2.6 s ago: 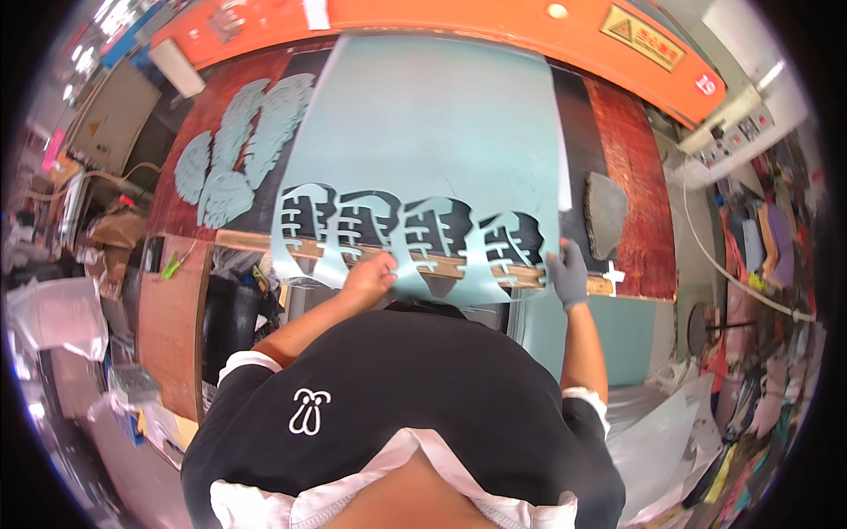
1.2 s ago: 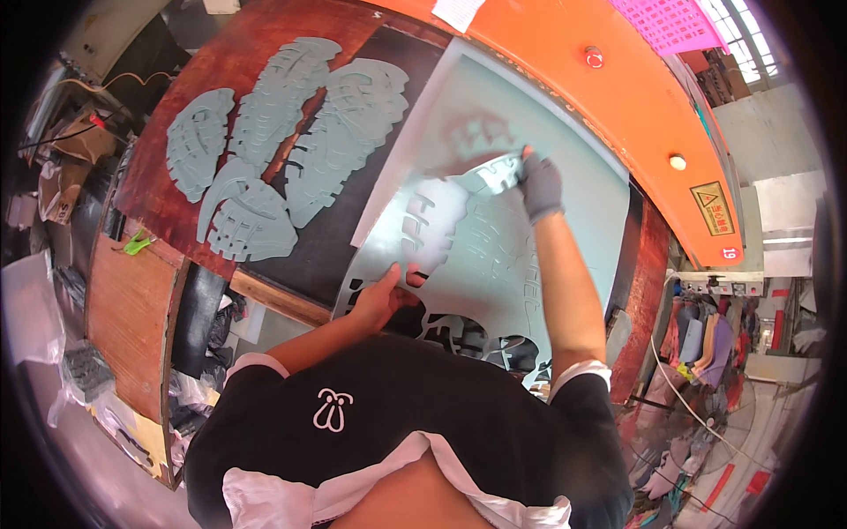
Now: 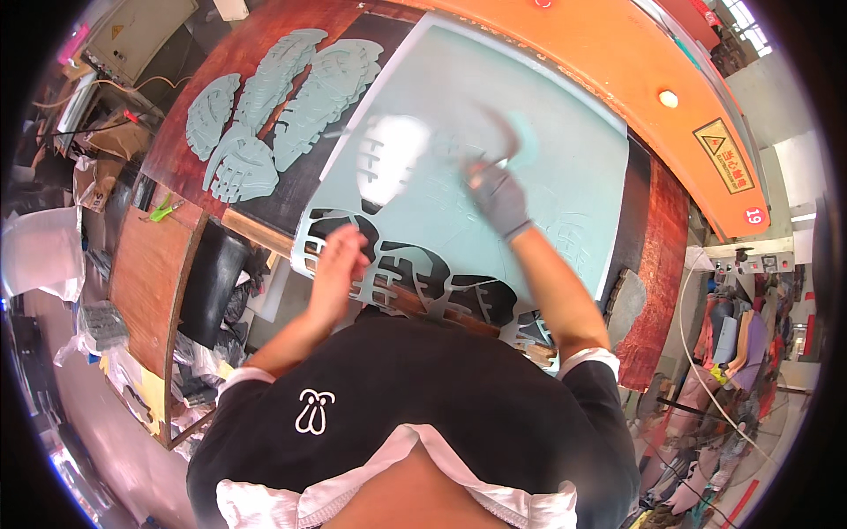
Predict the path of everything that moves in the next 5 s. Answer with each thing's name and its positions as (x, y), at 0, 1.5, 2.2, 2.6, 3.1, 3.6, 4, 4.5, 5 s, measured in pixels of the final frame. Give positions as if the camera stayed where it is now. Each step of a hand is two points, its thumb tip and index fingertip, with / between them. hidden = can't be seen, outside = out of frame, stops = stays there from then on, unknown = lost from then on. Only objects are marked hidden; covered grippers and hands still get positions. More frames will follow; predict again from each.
large teal sheet with cut-outs: (463, 198) (492, 189) (507, 206) (507, 184) (504, 185) (525, 190) (536, 213) (533, 208) (528, 198)
bunch of teal cut pieces: (500, 143) (545, 175) (511, 225) (523, 233) (572, 146) (599, 208) (570, 243) (572, 245) (598, 197)
left hand: (354, 235)/(362, 230) (420, 236)/(442, 248) (503, 280)/(512, 304) (503, 275)/(519, 286) (502, 281)/(519, 296) (496, 273)/(511, 287) (555, 316)/(553, 329) (579, 303)/(592, 308) (572, 290)/(583, 267)
right hand: (481, 173)/(487, 169) (567, 214)/(572, 198) (536, 275)/(540, 256) (536, 296)/(537, 255) (623, 127)/(614, 133) (641, 253)/(640, 241) (592, 296)/(598, 281) (594, 307)/(600, 281) (645, 192)/(634, 195)

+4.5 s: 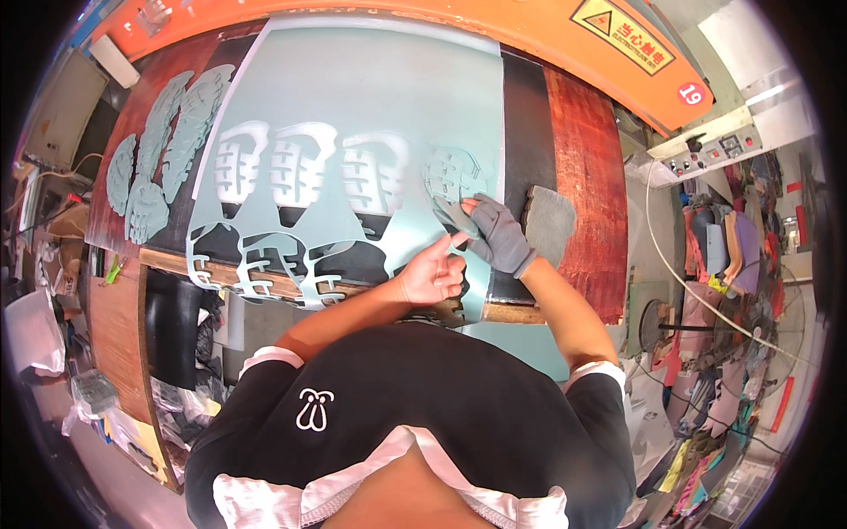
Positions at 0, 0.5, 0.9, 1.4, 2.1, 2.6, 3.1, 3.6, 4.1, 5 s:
large teal sheet with cut-outs: (360, 159) (355, 151) (361, 136) (345, 159) (248, 141) (243, 116) (319, 133) (320, 181) (333, 180) (328, 174)
bunch of teal cut pieces: (451, 181) (478, 128) (537, 76) (499, 104) (183, 128) (190, 118) stops
left hand: (445, 236)/(466, 237) (434, 224)/(438, 198) (431, 233)/(433, 209) (431, 232)/(437, 208) (238, 254)/(238, 250) (217, 255)/(216, 251) (205, 223)/(203, 209) (189, 260)/(195, 266) (203, 193)/(207, 196) (221, 179)/(220, 157)
right hand: (471, 235)/(466, 207) (504, 102)/(496, 110) (553, 48)/(544, 54) (536, 76)/(514, 79) (134, 123)/(143, 121) (175, 200)/(162, 196) (496, 240)/(519, 234) (501, 322)/(496, 327) (513, 237)/(509, 241) (542, 225)/(584, 213)

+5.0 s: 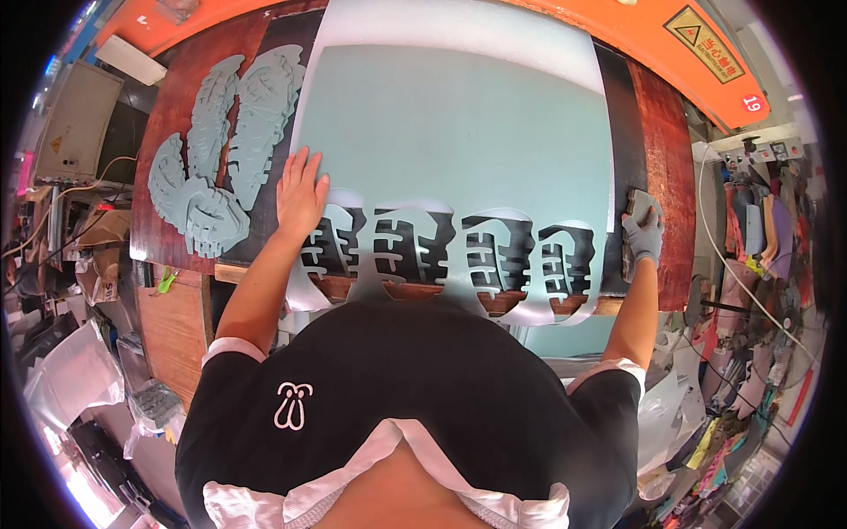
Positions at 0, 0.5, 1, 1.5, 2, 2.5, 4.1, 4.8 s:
large teal sheet with cut-outs: (453, 179) (434, 162) (434, 162) (434, 162) (434, 162) (434, 162) (430, 227) (407, 318)
grey cutting die: (641, 225) (637, 194) (344, 106) (339, 115) stops
red wooden sliding press table: (423, 152) (423, 152) (423, 152) (423, 152) (423, 152) (423, 152) (417, 173) (389, 239)
left hand: (322, 180)/(316, 156) (303, 193)/(302, 175) (313, 197)/(311, 181) (309, 147)/(304, 124) (317, 82)/(330, 76) (283, 197)/(285, 181) (262, 213)/(260, 222) (290, 337)/(290, 347)
right hand: (624, 218)/(656, 208) (629, 195)/(645, 187) (341, 114)/(378, 80) (387, 174)/(398, 128) (370, 193)/(373, 140) (486, 241)/(512, 221) (579, 223)/(581, 229) (587, 333)/(583, 327)

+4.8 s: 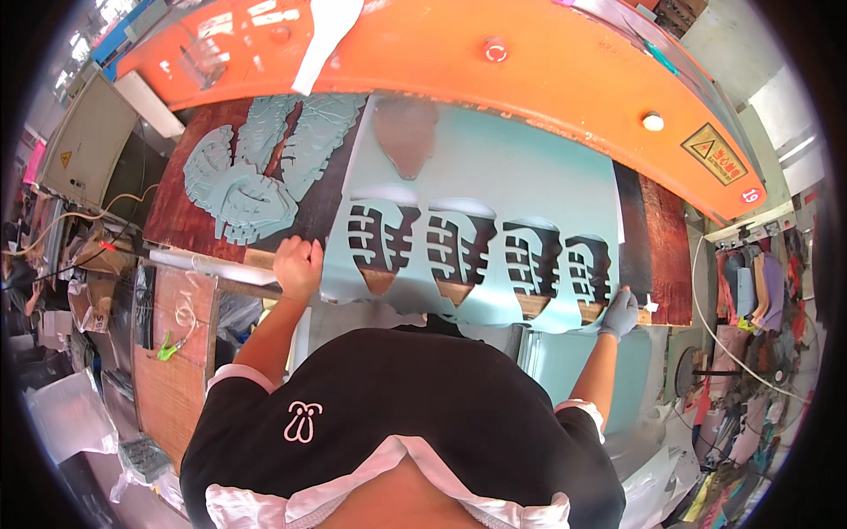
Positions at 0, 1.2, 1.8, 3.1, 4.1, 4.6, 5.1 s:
large teal sheet with cut-outs: (479, 205) (451, 304) (451, 304) (464, 291) (448, 335) (452, 341) (446, 405)
grey cutting die: (405, 132) (404, 213) (472, 234) (455, 226) stops
red wooden sliding press table: (437, 198) (414, 258) (414, 258) (426, 273) (442, 331) (448, 330) (423, 402)
left hand: (317, 244)/(309, 258) (356, 267)/(355, 244) (354, 266)/(355, 247) (313, 338)/(305, 325) (282, 321)/(279, 327) (291, 321)/(286, 326) (297, 436)/(295, 441)
right hand: (627, 289)/(619, 293) (378, 238)/(408, 198) (444, 260)/(473, 223) (574, 366)/(584, 364) (598, 345)/(598, 346) (598, 349)/(596, 347) (584, 440)/(580, 440)

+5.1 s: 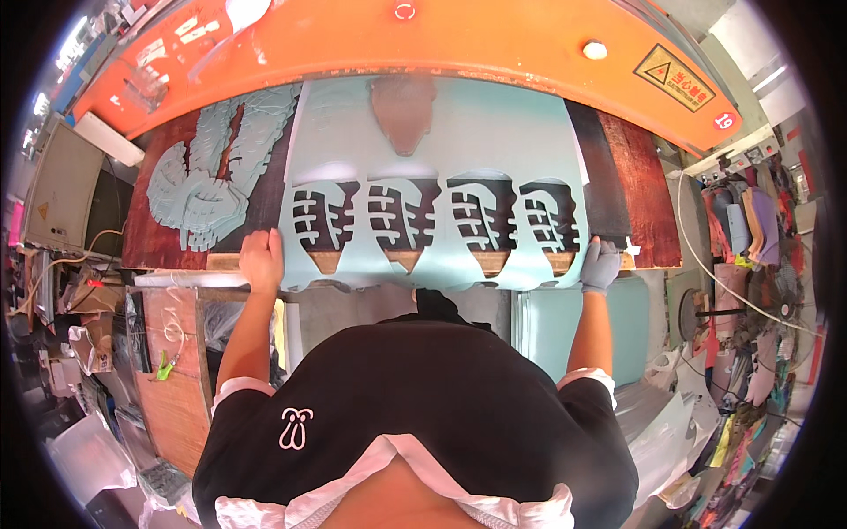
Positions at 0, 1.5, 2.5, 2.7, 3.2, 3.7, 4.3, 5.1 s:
large teal sheet with cut-outs: (434, 179) (445, 269) (445, 269) (445, 269) (445, 269) (452, 289) (438, 334) (449, 359)
grey cutting die: (402, 111) (401, 202) (505, 223) stops
red wooden sliding press table: (410, 172) (429, 249) (429, 249) (429, 249) (436, 255) (460, 292) (458, 346) (470, 363)
left hand: (273, 230)/(270, 246) (355, 234)/(353, 204) (354, 232)/(354, 205) (355, 232)/(354, 206) (355, 368)/(358, 354) (348, 352)/(335, 333) (350, 357)/(338, 347) (344, 346)/(332, 337)
right hand: (596, 237)/(593, 247) (376, 238)/(411, 199) (498, 234)/(518, 199) (510, 223)/(526, 195) (602, 334)/(615, 329) (593, 327)/(594, 327) (632, 316)/(624, 307) (593, 315)/(591, 315)

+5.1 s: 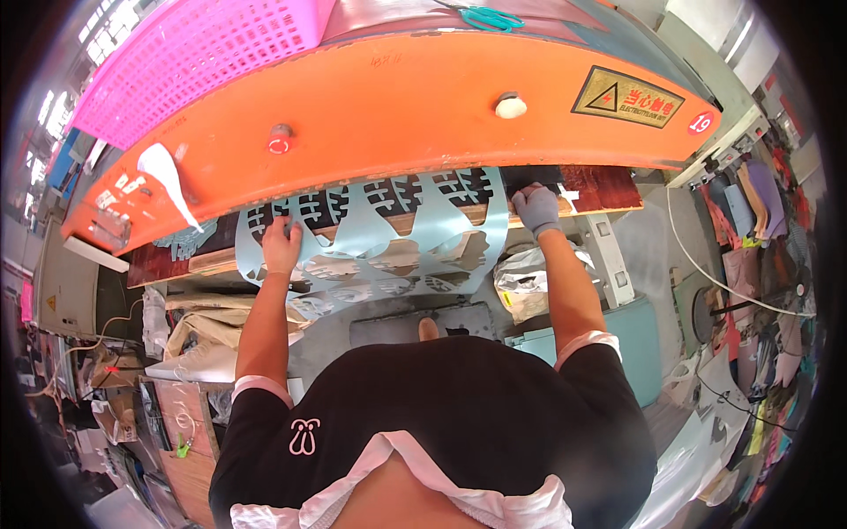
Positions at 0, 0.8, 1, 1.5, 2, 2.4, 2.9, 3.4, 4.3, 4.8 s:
large teal sheet with cut-outs: (373, 222) (383, 341) (399, 380) (399, 380) (399, 380) (399, 380) (399, 380) (415, 411) (439, 425) (401, 437)
grey cutting die: (401, 109) (401, 109) (401, 109) (439, 280) (505, 278) (505, 281) (501, 295) stops
red wooden sliding press table: (384, 212) (374, 340) (398, 368) (398, 368) (398, 368) (398, 368) (411, 373) (421, 400) (504, 390) (455, 410)
left hand: (296, 226)/(288, 221) (322, 407)/(312, 400) (327, 416)/(315, 406) (403, 357)/(396, 334) (404, 356)/(398, 334) (404, 354)/(398, 333) (353, 441)/(350, 435) (350, 441)/(341, 439) (320, 434)/(311, 427) (316, 450)/(311, 446)
right hand: (518, 193)/(521, 199) (560, 344)/(562, 344) (480, 337)/(505, 303) (428, 335)/(448, 284) (489, 322)/(510, 278) (491, 318)/(510, 273) (572, 389)/(581, 384) (560, 384)/(564, 384) (531, 383)/(535, 380) (541, 398)/(542, 398)

